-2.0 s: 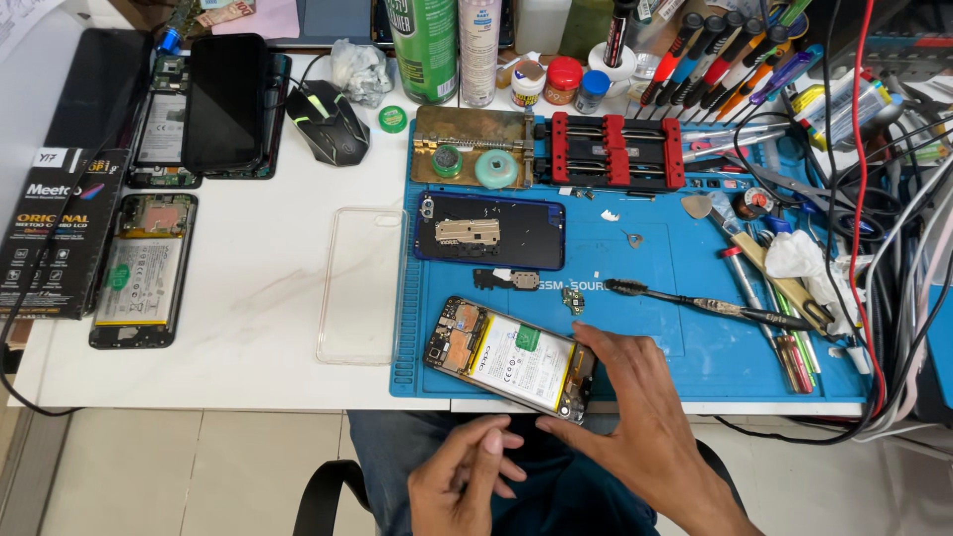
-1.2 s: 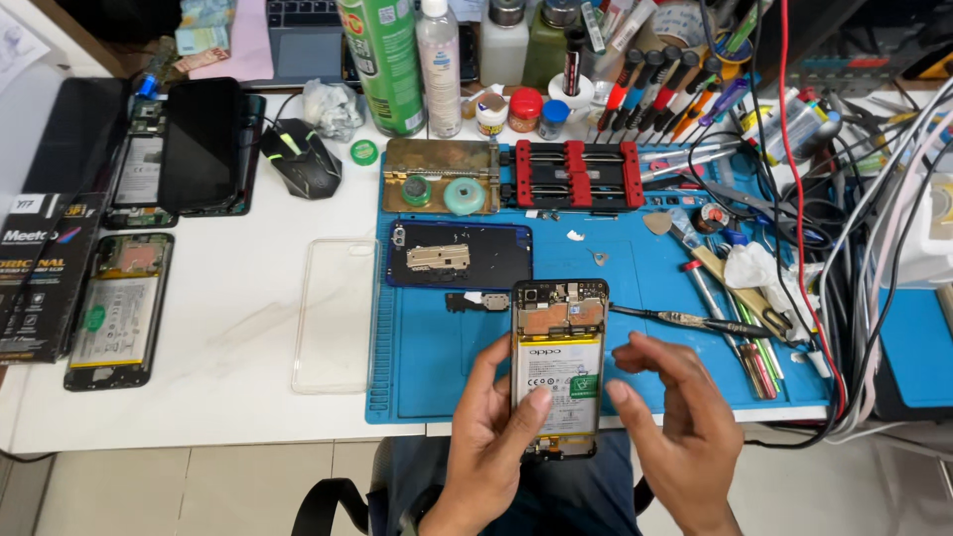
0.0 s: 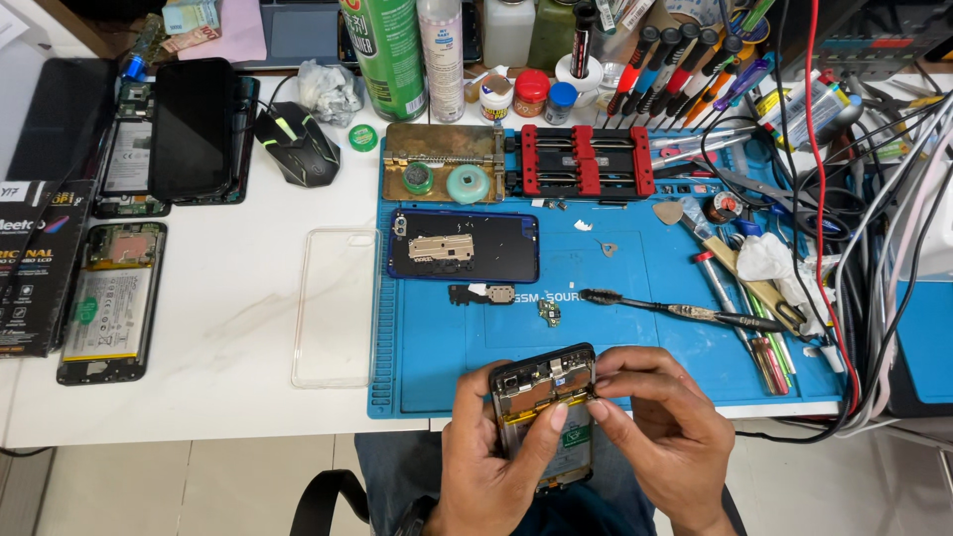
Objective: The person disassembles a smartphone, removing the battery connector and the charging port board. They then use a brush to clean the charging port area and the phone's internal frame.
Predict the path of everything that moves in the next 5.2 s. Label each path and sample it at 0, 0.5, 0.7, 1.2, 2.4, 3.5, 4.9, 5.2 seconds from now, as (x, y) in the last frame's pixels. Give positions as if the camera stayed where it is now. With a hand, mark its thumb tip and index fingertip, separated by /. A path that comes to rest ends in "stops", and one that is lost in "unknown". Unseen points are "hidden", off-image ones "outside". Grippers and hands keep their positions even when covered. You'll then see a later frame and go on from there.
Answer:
opened Oppo phone with exposed battery: (546, 420) (514, 407) (516, 403) (520, 406) (525, 401) (530, 404) (547, 404) (547, 406)
black toothbrush: (682, 311) (688, 313) (708, 230) outside outside (655, 381) (675, 378) (667, 372)
left hand: (557, 424)/(524, 374) (513, 372)/(474, 328) (518, 372)/(480, 315) (530, 371)/(487, 328) (534, 381)/(487, 327) (540, 389)/(494, 332) (553, 400)/(500, 329) (546, 402)/(505, 330)
right hand: (597, 414)/(603, 394) (687, 332)/(701, 318) (723, 262)/(744, 243) outside outside (693, 409)/(667, 375) (715, 415)/(693, 368) (706, 408)/(677, 364)

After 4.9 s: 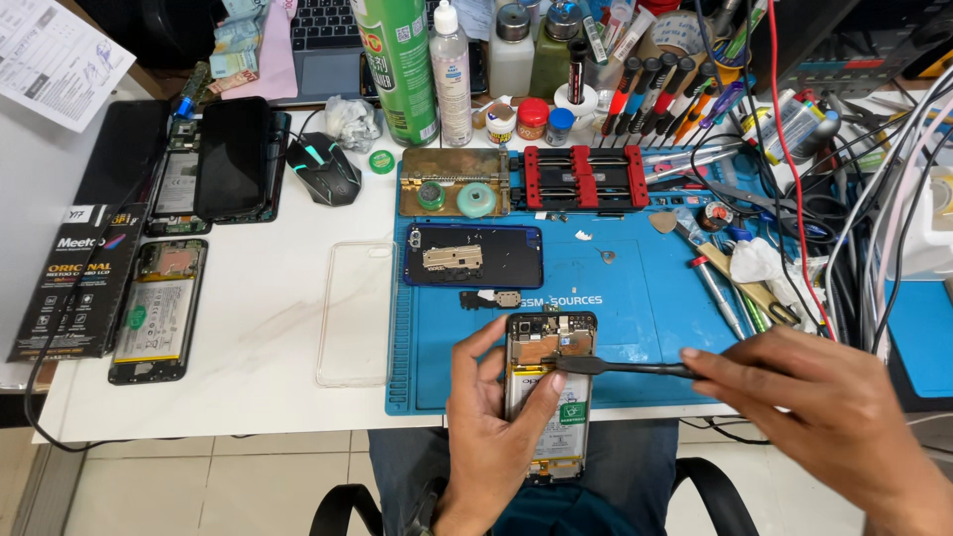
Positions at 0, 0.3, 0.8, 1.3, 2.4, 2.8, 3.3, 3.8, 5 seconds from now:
opened Oppo phone with exposed battery: (549, 396) (549, 397) (536, 393) (526, 392) (513, 398) (514, 401) (514, 411) (512, 406) (507, 400)
black toothbrush: (667, 369) (660, 365) (648, 360) (613, 356) (636, 361) (709, 326) (614, 372) (610, 363) (633, 356)
left hand: (555, 391)/(506, 328) (548, 392)/(510, 329) (531, 388)/(494, 328) (528, 380)/(489, 319) (511, 393)/(472, 343) (494, 373)/(478, 353) (545, 388)/(498, 360) (545, 386)/(492, 357) (537, 387)/(492, 361)
right hand: (709, 406)/(685, 360) (699, 400)/(671, 358) (680, 393)/(655, 356) (640, 384)/(622, 349) (663, 389)/(646, 351) (727, 367)/(729, 322) (634, 397)/(625, 366) (634, 385)/(622, 357) (660, 383)/(644, 352)

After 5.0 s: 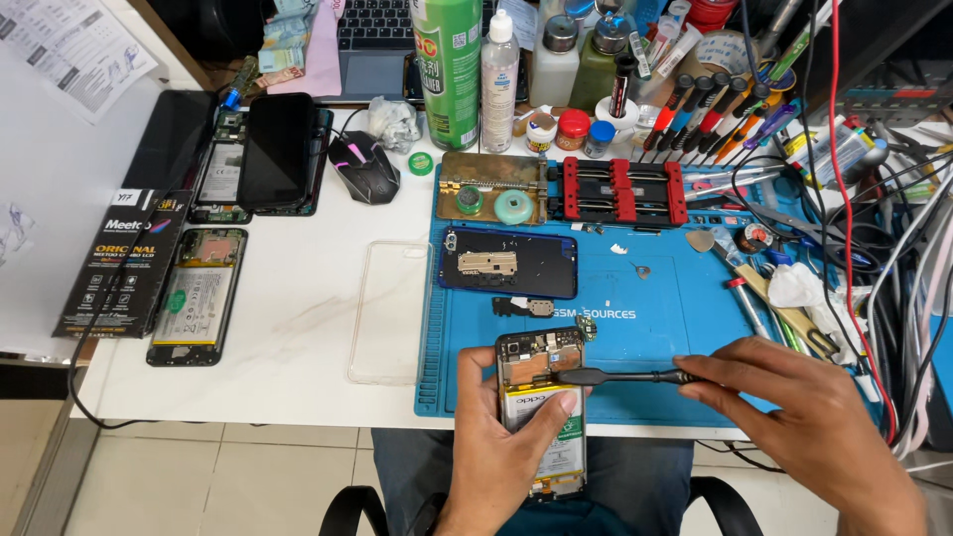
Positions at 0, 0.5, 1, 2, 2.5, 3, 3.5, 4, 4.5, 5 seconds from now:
opened Oppo phone with exposed battery: (541, 414) (530, 395) (516, 346) (547, 366) (516, 351) (532, 351) (525, 347) (476, 337) (449, 348) (485, 310)
black toothbrush: (669, 377) (677, 350) (646, 426) (636, 422) (718, 400) (655, 408) (645, 407) (710, 386) (596, 425) (631, 433)
left hand: (573, 403)/(525, 373) (531, 363)/(516, 340) (531, 378)/(501, 299) (554, 395)/(540, 314) (529, 386)/(499, 304) (540, 377)/(523, 303) (522, 354)/(526, 298) (442, 355)/(463, 292) (417, 388)/(455, 310) (445, 337)/(516, 278)
right hand: (696, 406)/(681, 373) (688, 380)/(688, 349) (667, 438)/(660, 408) (669, 426)/(657, 394) (751, 426)/(738, 381) (672, 428)/(671, 400) (649, 428)/(653, 401) (704, 405)/(713, 390) (616, 468)/(614, 425) (651, 460)/(643, 429)

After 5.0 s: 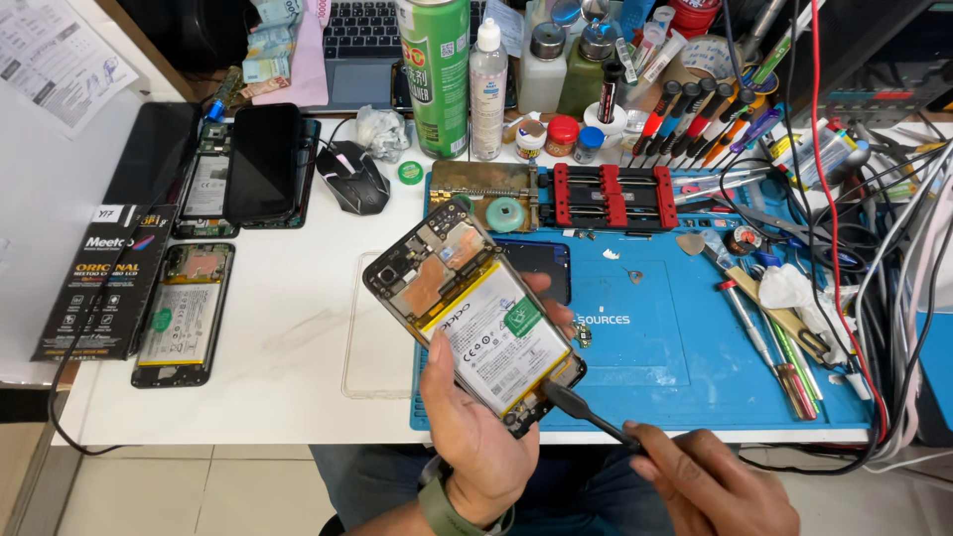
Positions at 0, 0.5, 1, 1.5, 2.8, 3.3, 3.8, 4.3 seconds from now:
opened Oppo phone with exposed battery: (476, 322) (471, 323) (551, 361) (559, 370) (532, 357) (549, 357) (549, 358) (535, 356)
black toothbrush: (625, 439) (653, 425) (641, 456) (629, 446) (717, 412) (660, 425) (656, 424) (671, 415)
left hand: (436, 351)/(507, 288) (396, 341)/(484, 269) (487, 333)/(579, 313) (497, 341)/(587, 323) (468, 332)/(554, 308) (486, 339)/(576, 315) (486, 334)/(570, 310) (471, 346)/(549, 306)
right hand: (646, 466)/(637, 435) (663, 449)/(654, 416) (655, 470)/(663, 433) (639, 460)/(659, 427) (722, 432)/(747, 407) (666, 440)/(693, 421) (659, 441)/(693, 419) (674, 426)/(718, 420)

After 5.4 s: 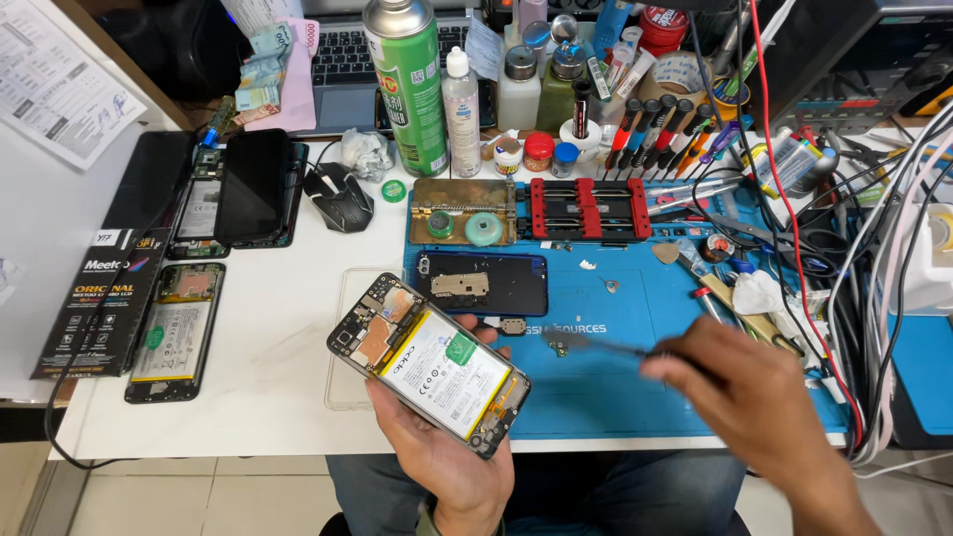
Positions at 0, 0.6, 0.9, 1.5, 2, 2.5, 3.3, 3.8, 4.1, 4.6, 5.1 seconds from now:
opened Oppo phone with exposed battery: (429, 366) (446, 367) (444, 367) (422, 359) (438, 371) (450, 367) (528, 374) (510, 367) (483, 353) (479, 350) (455, 346)
black toothbrush: (643, 353) (562, 44) (561, 42) (606, 264) (620, 419) (612, 448) (608, 453) (654, 414) (712, 341) (725, 324) (725, 324)
left hand: (373, 398)/(413, 322) (391, 389)/(433, 322) (386, 389)/(434, 323) (363, 392)/(410, 317) (388, 409)/(428, 327) (387, 397)/(458, 322) (468, 344)/(551, 326) (449, 348)/(524, 318) (426, 349)/(490, 306) (421, 344)/(481, 300) (398, 367)/(451, 303)
right hand: (650, 386)/(656, 370) (618, 72)/(602, 77) (605, 62)/(588, 60) (625, 295)/(617, 264) (623, 437)/(631, 410) (614, 463)/(623, 434) (619, 459)/(620, 438) (670, 428)/(662, 400) (714, 366)/(713, 343) (572, 377)/(571, 339) (559, 365)/(559, 353)

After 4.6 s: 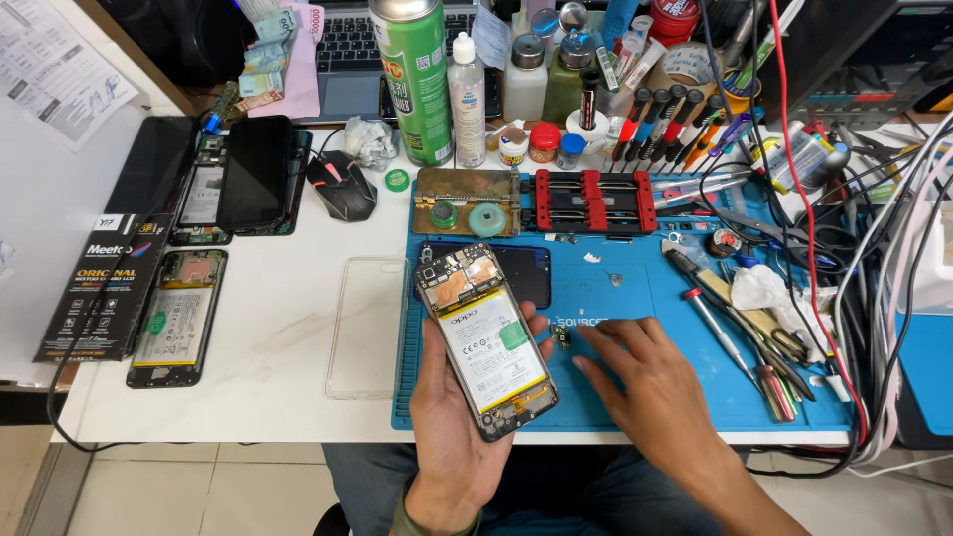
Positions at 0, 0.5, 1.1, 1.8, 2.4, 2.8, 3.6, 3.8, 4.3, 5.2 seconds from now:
opened Oppo phone with exposed battery: (487, 342) (464, 338) (469, 345) (443, 342) (448, 333) (439, 332) (454, 335) (429, 328) (323, 328) (440, 317)
black toothbrush: (739, 320) (739, 320) (739, 320) (730, 317) (743, 329) (756, 324) (579, 440) (609, 433) (538, 402) (677, 380)
small charging port circuit board: (561, 337) (561, 341) (532, 423) (580, 372) stops
crumpled white tissue: (759, 290) (759, 290) (759, 290) (759, 290) (770, 308) (783, 311) (538, 415) (538, 415) (515, 422) (676, 298)
left hand: (429, 335)/(490, 293) (406, 358)/(460, 294) (423, 386)/(461, 304) (379, 373)/(439, 297) (391, 362)/(439, 288) (384, 369)/(406, 291) (392, 370)/(445, 293) (371, 365)/(412, 284) (259, 389)/(299, 285) (379, 345)/(433, 273)
right hand: (579, 372)/(580, 334) (567, 360)/(567, 348) (545, 428)/(544, 428) (715, 338)/(741, 317) (743, 358)/(773, 341) (767, 355)/(788, 348) (596, 458)/(600, 458) (611, 451)/(616, 454) (513, 437)/(520, 368) (679, 415)/(678, 370)

